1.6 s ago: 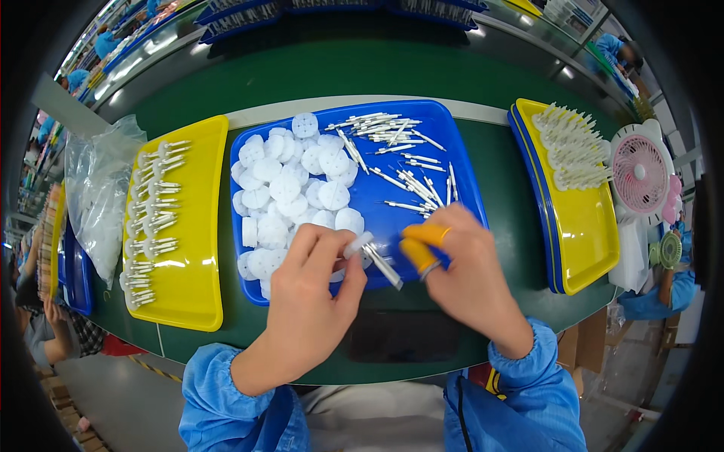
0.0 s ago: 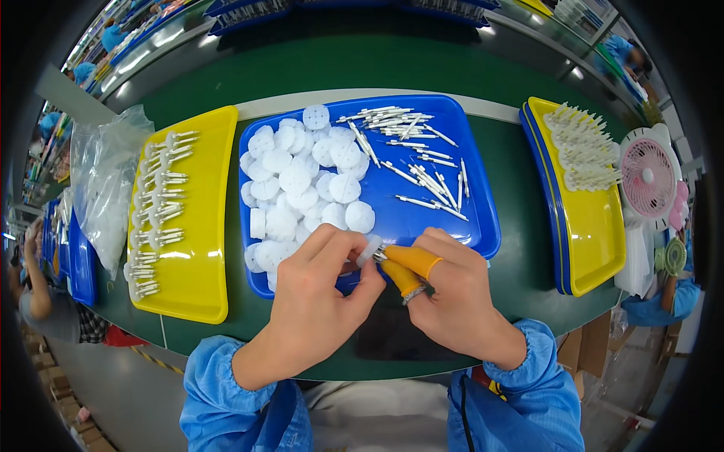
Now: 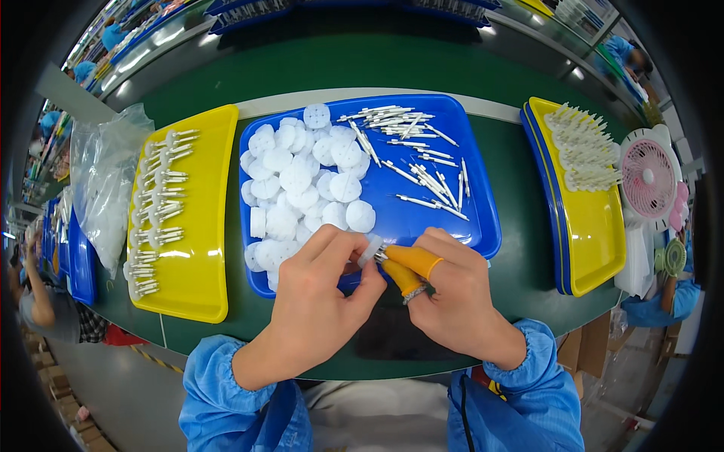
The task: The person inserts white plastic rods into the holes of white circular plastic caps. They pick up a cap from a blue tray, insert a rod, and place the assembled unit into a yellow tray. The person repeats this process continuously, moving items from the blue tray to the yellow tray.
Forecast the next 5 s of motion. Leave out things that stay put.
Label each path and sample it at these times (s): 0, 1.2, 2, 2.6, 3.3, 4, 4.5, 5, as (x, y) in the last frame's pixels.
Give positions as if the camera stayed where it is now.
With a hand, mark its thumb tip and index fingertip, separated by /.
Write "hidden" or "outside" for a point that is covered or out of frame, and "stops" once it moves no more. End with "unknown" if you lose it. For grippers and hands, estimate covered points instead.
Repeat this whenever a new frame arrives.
white round plastic cap: (369, 251) (360, 237) (368, 248) (165, 251) (123, 273) stops
thin white plastic rod: hidden hidden hidden (452, 212) (442, 211) (423, 224) (389, 251) (387, 249)
left hand: (372, 266)/(366, 249) (359, 249)/(359, 233) (369, 264)/(363, 247) (186, 252)/(176, 249) (168, 261)/(156, 256) (353, 223)/(363, 209) (368, 250)/(368, 226) (367, 257)/(362, 243)
right hand: (411, 292)/(406, 278) (424, 285)/(397, 253) (408, 287)/(396, 271) (471, 226)/(467, 213) (452, 228)/(445, 205) (433, 244)/(422, 217) (416, 287)/(398, 246) (415, 290)/(401, 253)

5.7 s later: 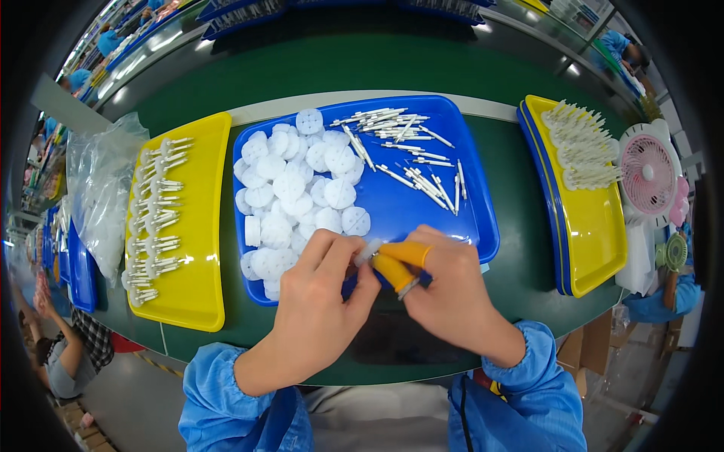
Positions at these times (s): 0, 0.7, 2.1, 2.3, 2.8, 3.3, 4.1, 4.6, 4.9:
white round plastic cap: (366, 253) (360, 244) (359, 235) (345, 234) (352, 246) (356, 246) (360, 250) (359, 259) (352, 243)
thin white plastic rod: (377, 255) (387, 270) (388, 259) (374, 262) (371, 285) hidden hidden hidden hidden
thin white plastic rod: hidden (418, 209) (389, 253) (379, 258) (381, 282) hidden hidden hidden hidden
thin white plastic rod: hidden hidden (395, 177) (394, 173) (376, 266) (381, 251) hidden hidden hidden
left hand: (363, 269)/(360, 247) (358, 256)/(357, 241) (357, 255)/(352, 236) (346, 247)/(342, 231) (354, 255)/(351, 242) (357, 259)/(346, 246) (361, 262)/(351, 250) (360, 273)/(357, 254) (351, 255)/(348, 237)
right hand: (401, 272)/(391, 253) (436, 234)/(429, 211) (406, 237)/(393, 219) (406, 189)/(406, 174) (417, 292)/(386, 261) (418, 289)/(405, 269) (407, 291)/(390, 266) (396, 295)/(388, 279) (444, 213)/(441, 198)

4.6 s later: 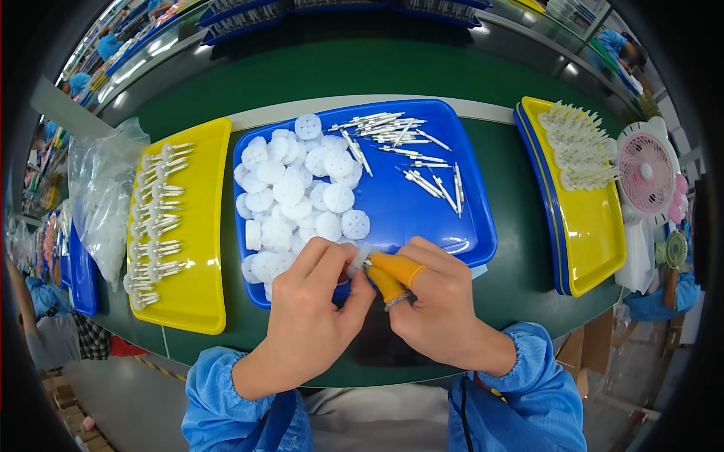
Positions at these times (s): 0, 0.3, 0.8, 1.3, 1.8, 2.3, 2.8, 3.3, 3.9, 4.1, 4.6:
white round plastic cap: (358, 262) (350, 246) (355, 250) (353, 247) (359, 258) (274, 217) (154, 298) (143, 298) hidden hidden hidden
white round plastic cap: hidden hidden hidden hidden hidden hidden hidden hidden (302, 278) (337, 238) (363, 245)
thin white plastic rod: hidden (434, 190) (396, 251) (382, 252) (373, 261) hidden hidden hidden hidden hidden hidden
thin white plastic rod: hidden hidden (408, 194) (408, 194) (408, 194) (416, 181) (434, 183) (434, 197) (413, 225) (404, 240) (380, 259)
left hand: (358, 276)/(355, 257) (349, 258)/(346, 241) (354, 261)/(346, 251) (353, 260)/(348, 247) (360, 272)/(354, 256) (277, 234)/(264, 226) (164, 298)/(158, 299) (162, 297)/(152, 294) (311, 294)/(309, 266) (335, 262)/(335, 231) (360, 257)/(360, 234)
right hand: (394, 297)/(386, 282) (440, 215)/(437, 201) (423, 278)/(409, 249) (424, 289)/(394, 253) (406, 300)/(397, 285) (426, 195)/(439, 184) (456, 199)/(454, 187) (451, 213)/(442, 191) (428, 244)/(417, 218) (419, 263)/(402, 230) (413, 295)/(388, 256)

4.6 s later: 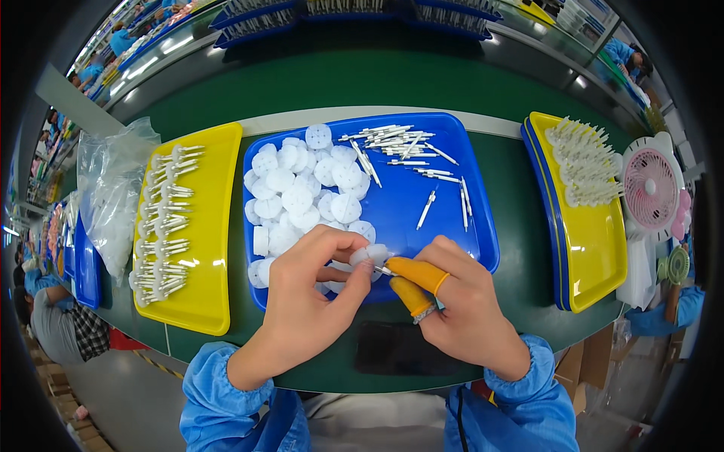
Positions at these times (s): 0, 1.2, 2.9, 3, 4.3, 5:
white round plastic cap: (369, 255) (364, 260) (360, 255) (361, 255) (353, 255) (360, 259)
thin white plastic rod: (427, 209) (427, 209) (383, 258) (383, 259) hidden hidden
thin white plastic rod: hidden hidden (463, 210) (463, 210) (464, 200) (376, 275)
left hand: (366, 266)/(367, 244) (363, 271)/(356, 257) (359, 270)/(352, 254) (360, 271)/(352, 255) (354, 262)/(353, 245) (359, 268)/(359, 251)
right hand: (415, 306)/(392, 267) (418, 304)/(400, 270) (415, 288)/(392, 257) (414, 285)/(391, 254) (466, 220)/(471, 208) (414, 308)/(386, 273)

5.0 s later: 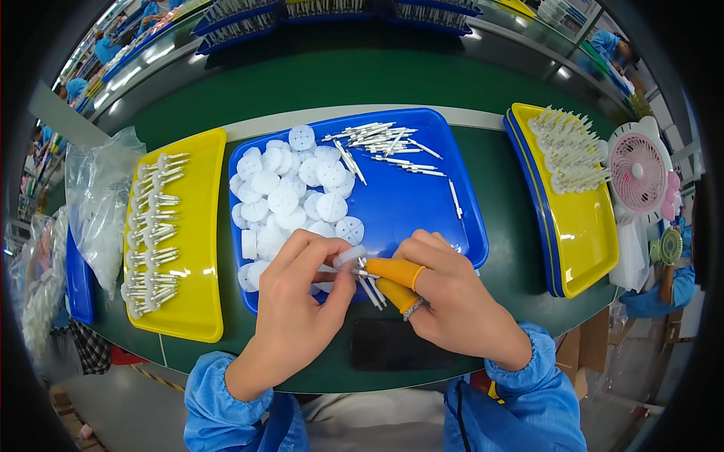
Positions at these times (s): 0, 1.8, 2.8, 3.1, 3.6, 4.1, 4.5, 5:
white round plastic cap: (350, 257) (348, 261) (353, 258) (353, 259) (355, 259) (191, 276) (154, 310) (150, 313)
thin white plastic rod: (455, 198) (434, 222) (373, 262) (366, 267) (364, 263) hidden hidden hidden
left hand: (349, 266)/(348, 249) (352, 272)/(350, 251) (352, 269)/(345, 259) (354, 273)/(346, 261) (354, 272)/(348, 257) (201, 285)/(190, 282) (163, 322)/(156, 324) (215, 303)/(199, 293)
right hand: (407, 302)/(376, 269) (449, 235)/(440, 217) (411, 294)/(390, 265) (396, 302)/(383, 281) (389, 287)/(375, 272) (455, 180)/(446, 164) (459, 186)/(450, 169) (451, 192)/(443, 179)

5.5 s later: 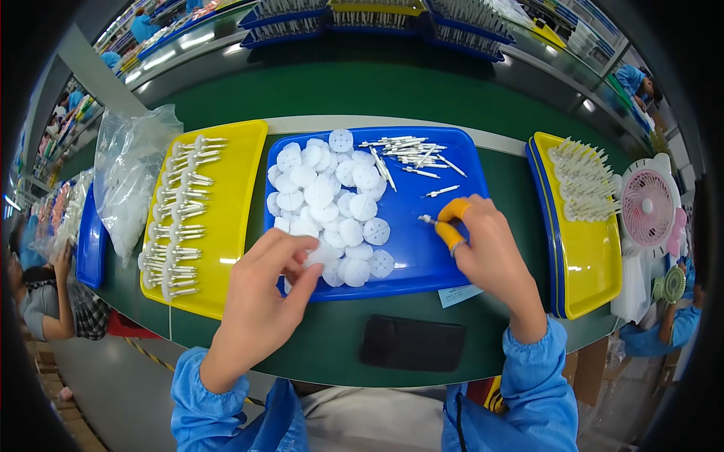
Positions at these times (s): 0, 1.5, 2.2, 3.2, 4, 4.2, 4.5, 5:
white round plastic cap: (305, 253) (381, 260) (372, 245) (378, 253) (382, 254) (381, 258) (381, 259) (375, 243)
thin white plastic rod: (430, 219) (392, 267) (398, 267) hidden hidden hidden hidden hidden
thin white plastic rod: (442, 191) (442, 191) (416, 225) (398, 257) hidden hidden hidden hidden
left hand: (318, 272)/(318, 247) (379, 273)/(379, 256) (372, 255)/(370, 241) (374, 263)/(369, 251) (380, 265)/(376, 254) (380, 270)/(377, 256) (380, 273)/(378, 255) (373, 252)/(373, 241)
right hand: (452, 237)/(443, 216) (411, 300)/(409, 286) (440, 246)/(430, 229) (425, 299)/(413, 269) (414, 300)/(403, 272) (414, 301)/(404, 274) (411, 282)/(397, 262) (395, 171)/(397, 163)

